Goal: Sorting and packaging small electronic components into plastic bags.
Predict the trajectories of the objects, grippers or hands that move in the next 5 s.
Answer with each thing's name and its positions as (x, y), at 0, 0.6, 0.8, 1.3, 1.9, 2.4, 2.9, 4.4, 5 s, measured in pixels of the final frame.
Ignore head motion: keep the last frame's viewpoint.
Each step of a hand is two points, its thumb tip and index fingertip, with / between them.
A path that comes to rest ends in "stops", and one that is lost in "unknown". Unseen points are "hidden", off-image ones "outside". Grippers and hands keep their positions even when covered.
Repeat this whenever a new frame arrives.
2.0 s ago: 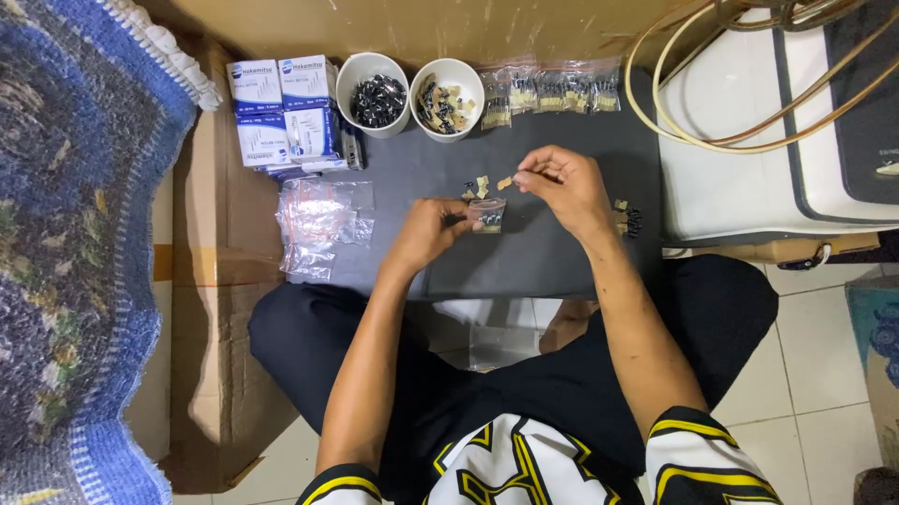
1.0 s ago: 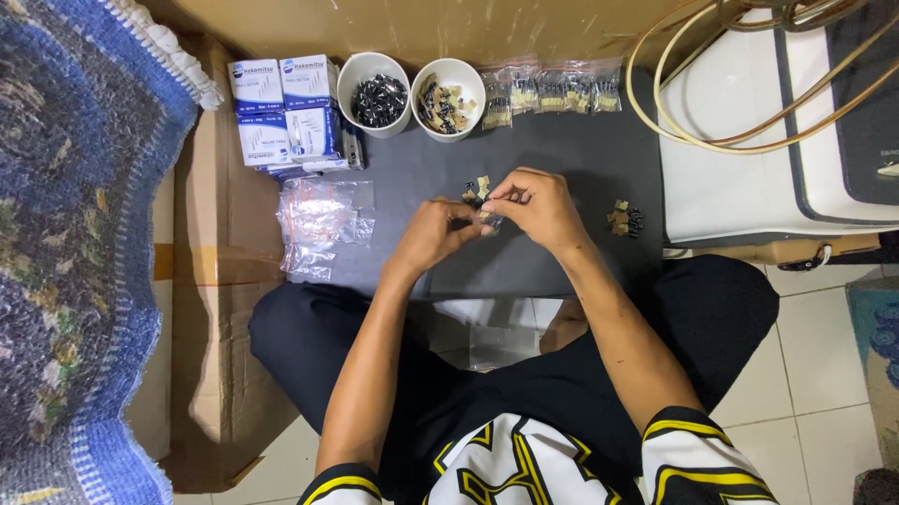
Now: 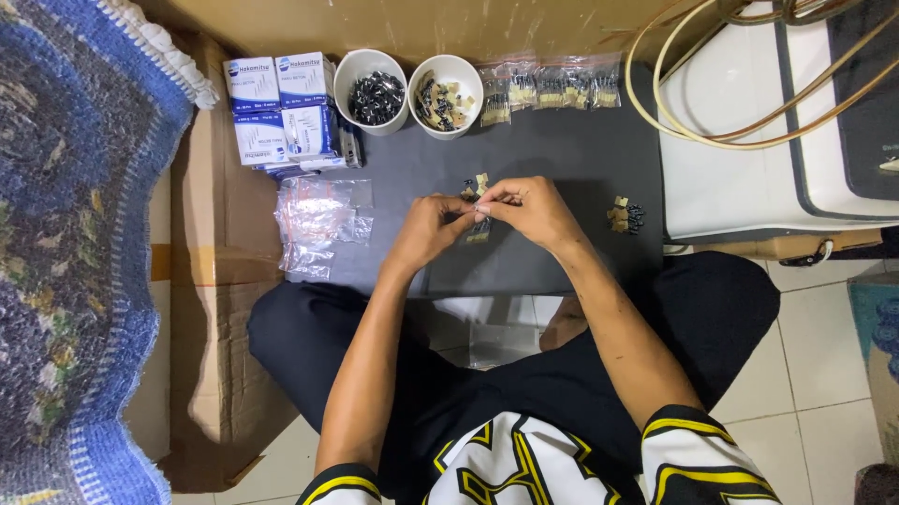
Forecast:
small clear zip bag of components: (478, 226) (472, 220) (479, 220) (476, 197) (461, 180) (461, 188) (466, 185) (474, 212) (474, 220)
small tan and black component: hidden hidden hidden hidden hidden hidden (486, 180) (481, 195) (478, 202)
left hand: (476, 220)/(476, 217) (475, 210)/(475, 208) (481, 216)/(479, 208) (473, 212)/(470, 197) (459, 191)/(453, 183) (460, 194)/(457, 185) (461, 195)/(458, 192) (475, 212)/(473, 203) (476, 212)/(476, 203)
right hand: (484, 213)/(478, 205) (481, 228)/(475, 213) (489, 211)/(485, 188) (489, 209)/(485, 176) (500, 188)/(497, 172) (478, 209)/(478, 197) (493, 188)/(481, 175) (487, 198)/(485, 189) (487, 201)/(483, 194)

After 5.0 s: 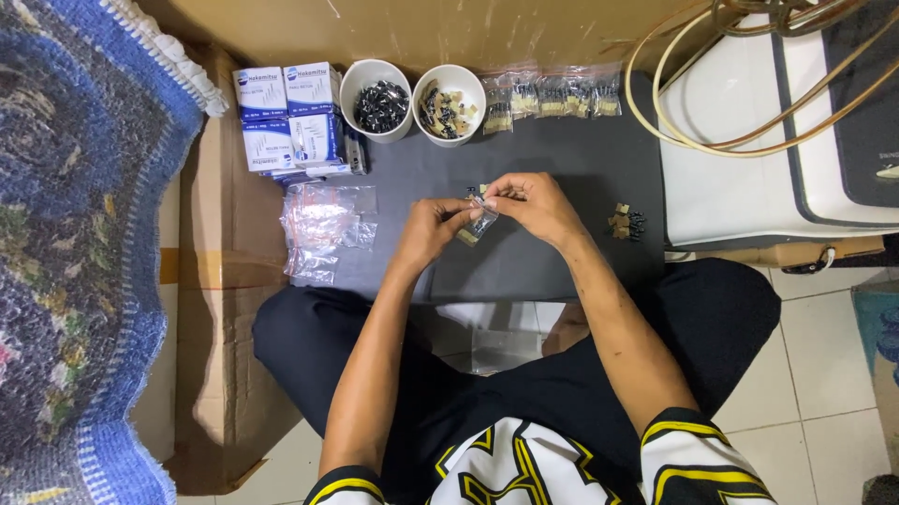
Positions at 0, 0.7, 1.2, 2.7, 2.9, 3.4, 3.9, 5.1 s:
small clear zip bag of components: (476, 224) (465, 217) (470, 203) (476, 204) (479, 208) (486, 223) stops
small tan and black component: hidden hidden hidden (503, 179) (499, 180) (489, 203) (491, 200) (487, 209)
left hand: (478, 216)/(478, 208) (473, 203)/(471, 194) (468, 213)/(468, 205) (466, 196)/(480, 199) (474, 210)/(482, 210) (483, 221)/(488, 221) stops
right hand: (489, 206)/(485, 198) (474, 221)/(472, 206) (486, 204)/(487, 181) (517, 184)/(512, 171) (513, 186)/(509, 169) (498, 202)/(491, 188) (500, 196)/(497, 181) (489, 209)/(487, 192)

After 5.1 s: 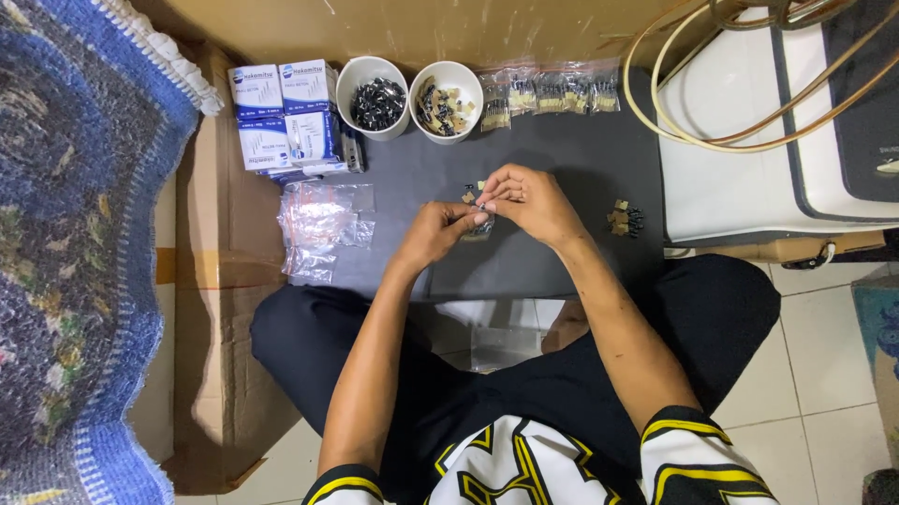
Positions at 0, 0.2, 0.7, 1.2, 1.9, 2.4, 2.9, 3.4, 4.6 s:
small clear zip bag of components: (479, 224) (479, 225) (474, 224) (468, 226) (465, 227) (466, 193) (469, 200) (472, 204) (481, 213)
left hand: (480, 223)/(482, 224) (481, 221)/(483, 224) (476, 216)/(477, 223) (478, 211)/(482, 217) (471, 190)/(475, 222) (466, 201)/(467, 194) (467, 197)/(464, 192) (468, 197)/(469, 189) (476, 204)/(479, 201)
right hand: (487, 208)/(485, 190) (494, 204)/(492, 185) (484, 207)/(486, 189) (480, 208)/(479, 193) (475, 218)/(473, 193) (495, 189)/(492, 166) (487, 200)/(487, 188) (492, 207)/(488, 185) (501, 180)/(504, 173)

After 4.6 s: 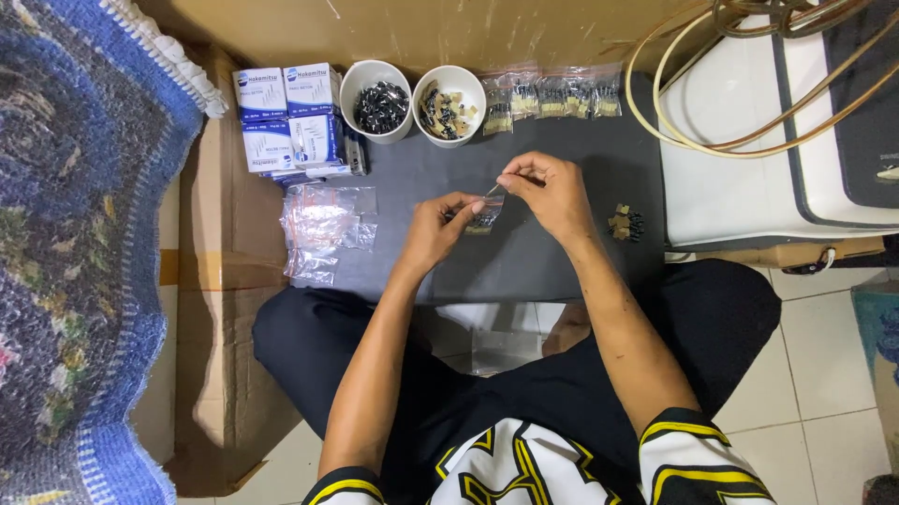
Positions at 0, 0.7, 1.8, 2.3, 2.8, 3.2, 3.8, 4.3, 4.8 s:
small clear zip bag of components: (483, 215) (481, 215) (474, 220) (474, 209) (479, 205) (480, 212) (453, 188) (462, 199) (473, 212)
small tan and black component: hidden hidden hidden hidden hidden hidden (472, 205) (480, 191) (489, 176)
left hand: (478, 206)/(481, 203) (475, 205)/(480, 201) (470, 198)/(473, 200) (471, 201)/(473, 197) (481, 225)/(479, 210) (483, 225)/(483, 217) (442, 191)/(449, 189) (462, 196)/(465, 194) (471, 199)/(480, 203)
right hand: (504, 182)/(506, 175) (502, 189)/(500, 179) (485, 205)/(483, 197) (479, 208)/(476, 196) (488, 205)/(485, 195) (488, 212)/(483, 207) (490, 203)/(487, 185) (478, 220)/(475, 212) (510, 177)/(504, 167)

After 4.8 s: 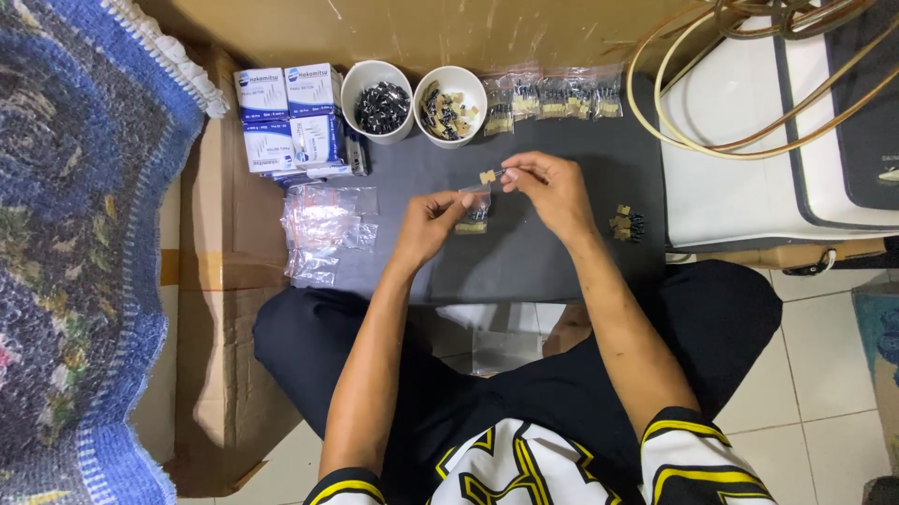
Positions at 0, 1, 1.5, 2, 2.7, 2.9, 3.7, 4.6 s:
small tan and black component: (490, 175) (492, 204) (482, 204) hidden hidden hidden hidden hidden
left hand: (472, 199)/(481, 202) (481, 215)/(485, 209) (486, 208)/(492, 214) (479, 205)/(487, 213) (478, 201)/(486, 208) (480, 221)/(477, 201) (476, 215)/(478, 205) (476, 210)/(482, 201)
right hand: (510, 177)/(505, 167) (498, 196)/(492, 196) (492, 208)/(483, 199) (482, 209)/(479, 201) (482, 214)/(481, 205) (488, 205)/(487, 195) stops

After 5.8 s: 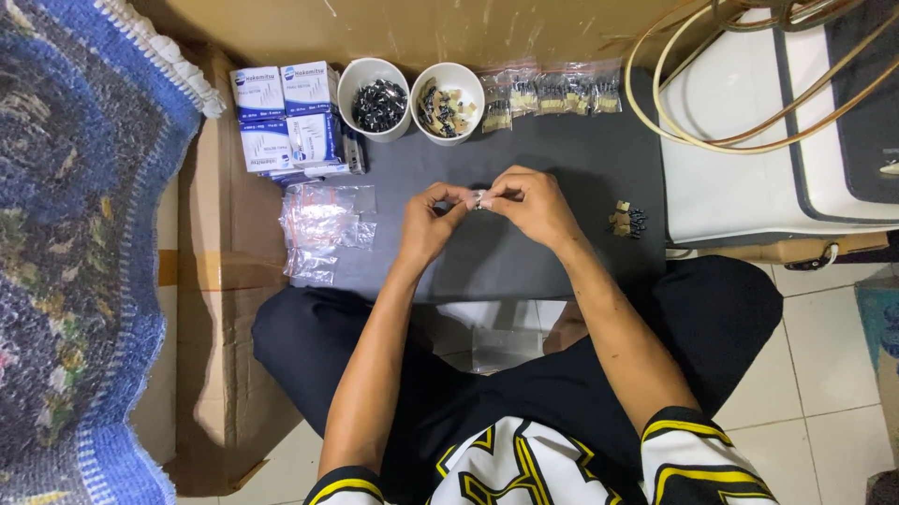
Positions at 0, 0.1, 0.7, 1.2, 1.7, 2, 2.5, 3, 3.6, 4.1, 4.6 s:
small clear zip bag of components: (476, 201) (476, 202) (477, 199) (481, 212) (486, 219) (490, 224) (487, 217) (481, 207) (477, 204) (473, 204) (474, 192)
left hand: (474, 205)/(471, 198) (475, 206)/(473, 196) (470, 199)/(472, 189) (477, 216)/(476, 207) (488, 232)/(478, 228) (486, 245)/(482, 236) (480, 228)/(467, 206) (476, 207)/(471, 207) (472, 206)/(470, 203) (470, 200)/(468, 199) (465, 187)/(460, 175)
right hand: (490, 206)/(490, 202) (491, 207)/(493, 202) (490, 197)/(487, 193) (494, 207)/(490, 203) (493, 216)/(491, 214) (497, 218)/(496, 220) (500, 214)/(499, 215) (492, 201)/(488, 195) (488, 200)/(486, 198) (483, 199)/(483, 198) (482, 212)/(479, 194)

